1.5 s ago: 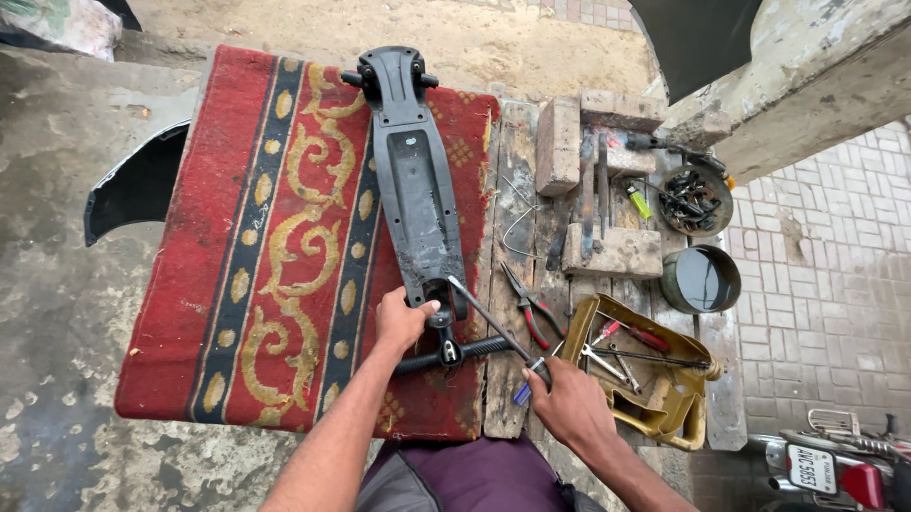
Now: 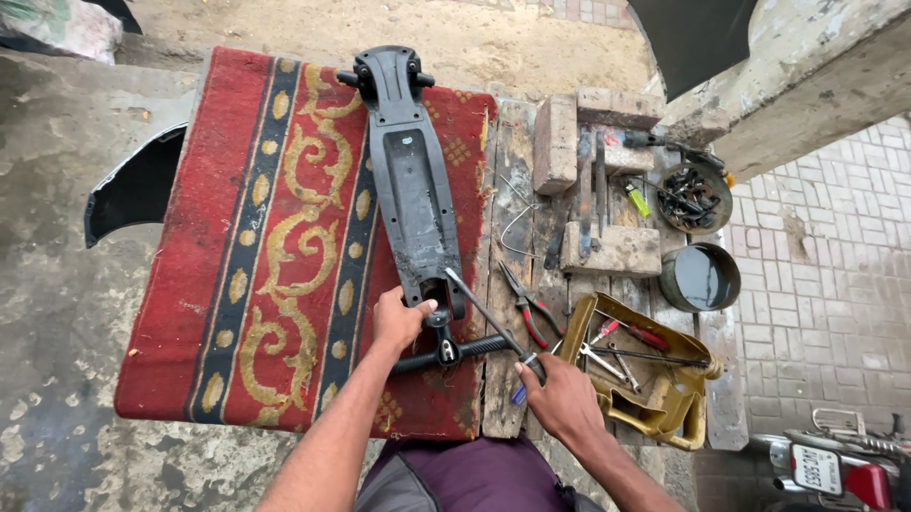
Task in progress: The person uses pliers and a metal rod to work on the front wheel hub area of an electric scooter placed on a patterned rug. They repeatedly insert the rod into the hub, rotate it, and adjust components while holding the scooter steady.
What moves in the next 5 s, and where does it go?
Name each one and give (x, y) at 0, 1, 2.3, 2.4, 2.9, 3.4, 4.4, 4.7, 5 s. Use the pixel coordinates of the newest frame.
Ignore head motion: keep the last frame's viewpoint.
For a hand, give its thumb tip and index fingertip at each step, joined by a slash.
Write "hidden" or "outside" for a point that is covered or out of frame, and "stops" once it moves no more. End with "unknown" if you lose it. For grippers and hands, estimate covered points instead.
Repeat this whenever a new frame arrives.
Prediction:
metal rod with wooden handle: (521, 353) (534, 349) (532, 303) (537, 299) (538, 294) (541, 302) stops
right hand: (517, 366)/(533, 362) (533, 366)/(549, 369) (542, 316)/(548, 320) (545, 311)/(561, 320) (546, 306)/(563, 314) (548, 314)/(551, 308) (546, 316)/(560, 324) (542, 323)/(556, 325) (543, 325)/(552, 325)

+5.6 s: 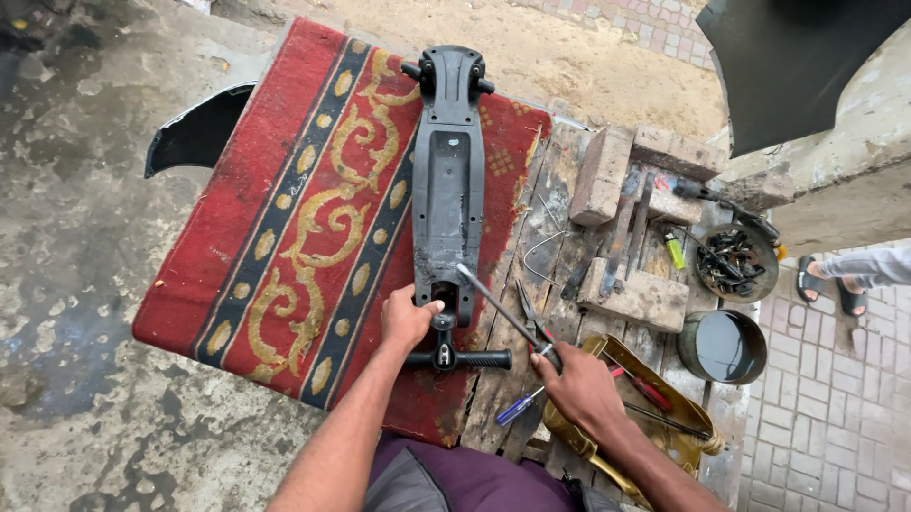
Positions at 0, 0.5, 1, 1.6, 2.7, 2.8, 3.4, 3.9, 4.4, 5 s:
metal rod with wooden handle: (539, 344) (544, 336) (539, 337) (534, 331) (534, 357) (534, 358) (536, 367) (533, 371) (514, 366) (530, 378)
right hand: (537, 357)/(544, 369) (543, 351)/(556, 366) (534, 355)/(546, 357) (529, 350)/(544, 356) (531, 368)/(540, 380) (530, 372)/(540, 386) (531, 383)/(544, 396) (527, 387)/(541, 399) (512, 379)/(524, 397) (521, 390)/(533, 400)

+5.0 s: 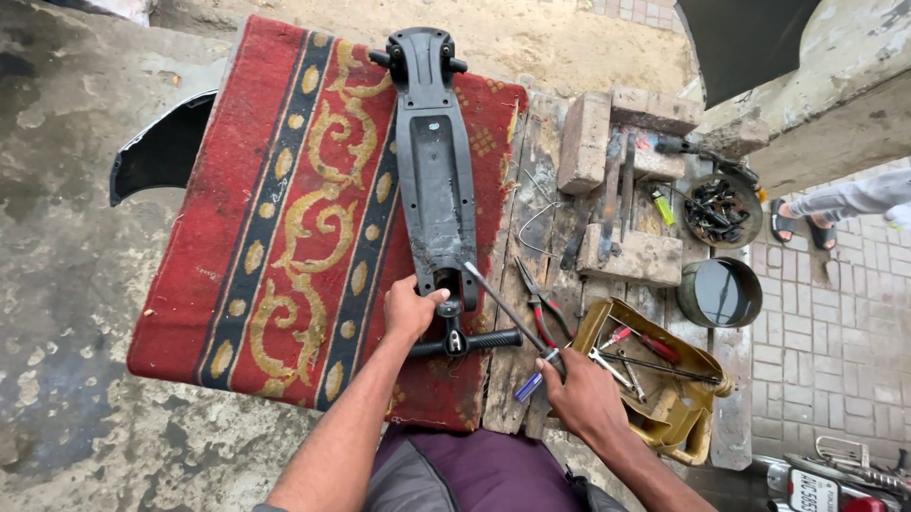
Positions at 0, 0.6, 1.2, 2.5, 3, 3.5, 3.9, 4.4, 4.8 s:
metal rod with wooden handle: (545, 350) (550, 342) (546, 306) (538, 284) (544, 289) (541, 289) (541, 291) (534, 288) (533, 286)
right hand: (539, 363)/(551, 370) (549, 359)/(564, 360) (564, 330)/(564, 308) (562, 305)/(560, 287) (565, 307)/(567, 295) (562, 315)/(562, 297) (562, 318)/(565, 300) (557, 312)/(559, 298) (554, 306)/(556, 296)

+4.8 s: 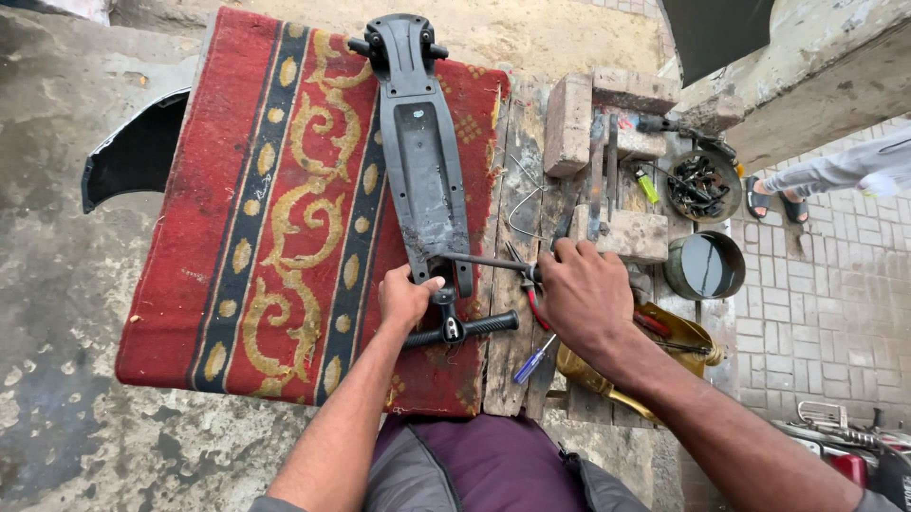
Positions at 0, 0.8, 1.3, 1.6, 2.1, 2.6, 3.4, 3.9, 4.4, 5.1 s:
metal rod with wooden handle: (528, 267) (533, 281) (533, 260) (546, 269) (543, 303) (545, 314) (557, 315) (560, 316) (553, 316) (532, 325)
right hand: (551, 286)/(551, 275) (547, 302)/(564, 303) (563, 276)/(556, 258) (569, 293)/(571, 280) (551, 317)/(555, 305) (548, 331)/(554, 322) (564, 330)/(567, 325) (567, 330)/(569, 322) (559, 332)/(561, 325) (536, 341)/(539, 335)

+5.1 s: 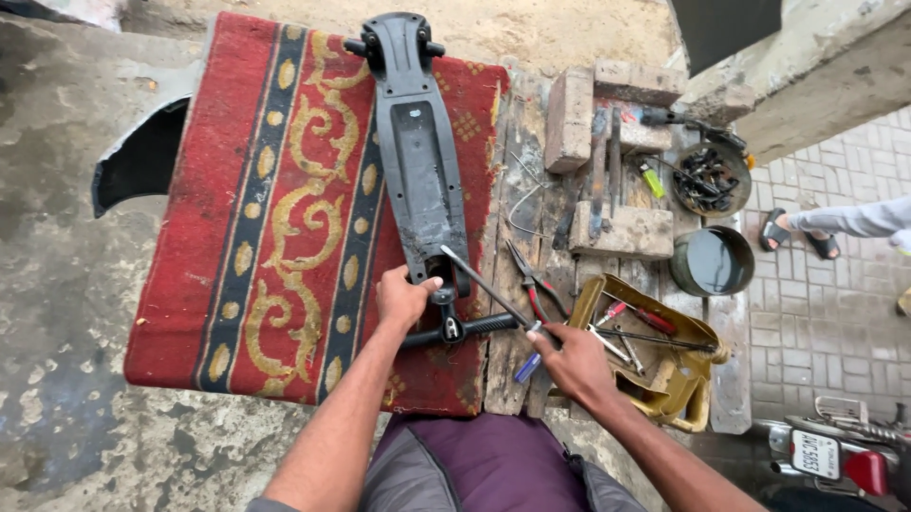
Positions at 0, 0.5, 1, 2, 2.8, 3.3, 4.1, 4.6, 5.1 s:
metal rod with wooden handle: (528, 323) (537, 323) (559, 321) (582, 286) (663, 182) (662, 170) (645, 168) stops
flat metal bar: (615, 161) (615, 161) (615, 161) (615, 161) (615, 161) (615, 161) (615, 162) (613, 137) (504, 249)
right hand: (532, 339)/(536, 332) (538, 337)/(543, 332) (552, 338)/(557, 330) (564, 305)/(566, 292) (623, 222)/(630, 225) (616, 198)/(646, 198) (609, 181)/(617, 187) (620, 175)/(620, 169) (533, 263)/(534, 264)

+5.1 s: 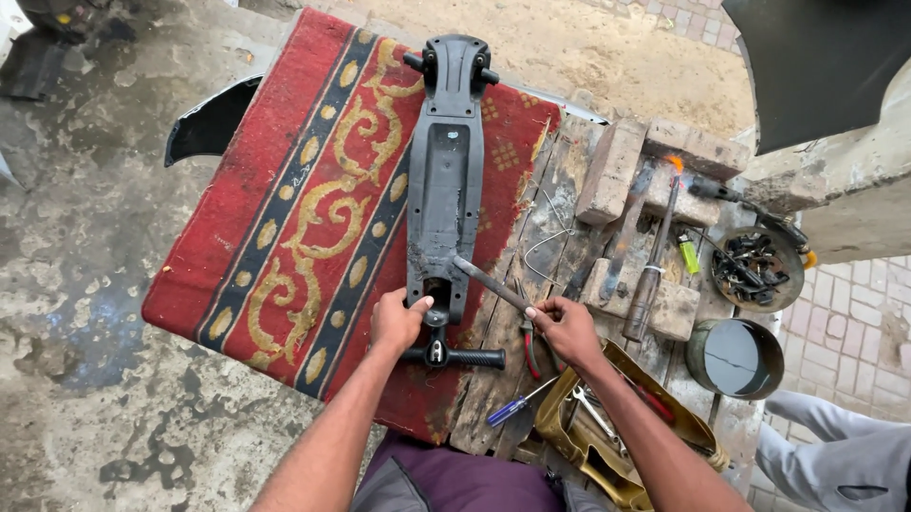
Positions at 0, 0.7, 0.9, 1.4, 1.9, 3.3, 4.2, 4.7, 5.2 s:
flat metal bar: (504, 292) (511, 288) (511, 283) (510, 285) (495, 291) (519, 274) (512, 277) (506, 290) (515, 291)
right hand: (531, 312)/(533, 313) (538, 305)/(541, 313) (538, 300)/(543, 312) (538, 304)/(542, 317) (524, 312)/(525, 322) (546, 297)/(545, 311) (541, 297)/(544, 312) (537, 310)/(540, 325) (547, 307)/(550, 319)

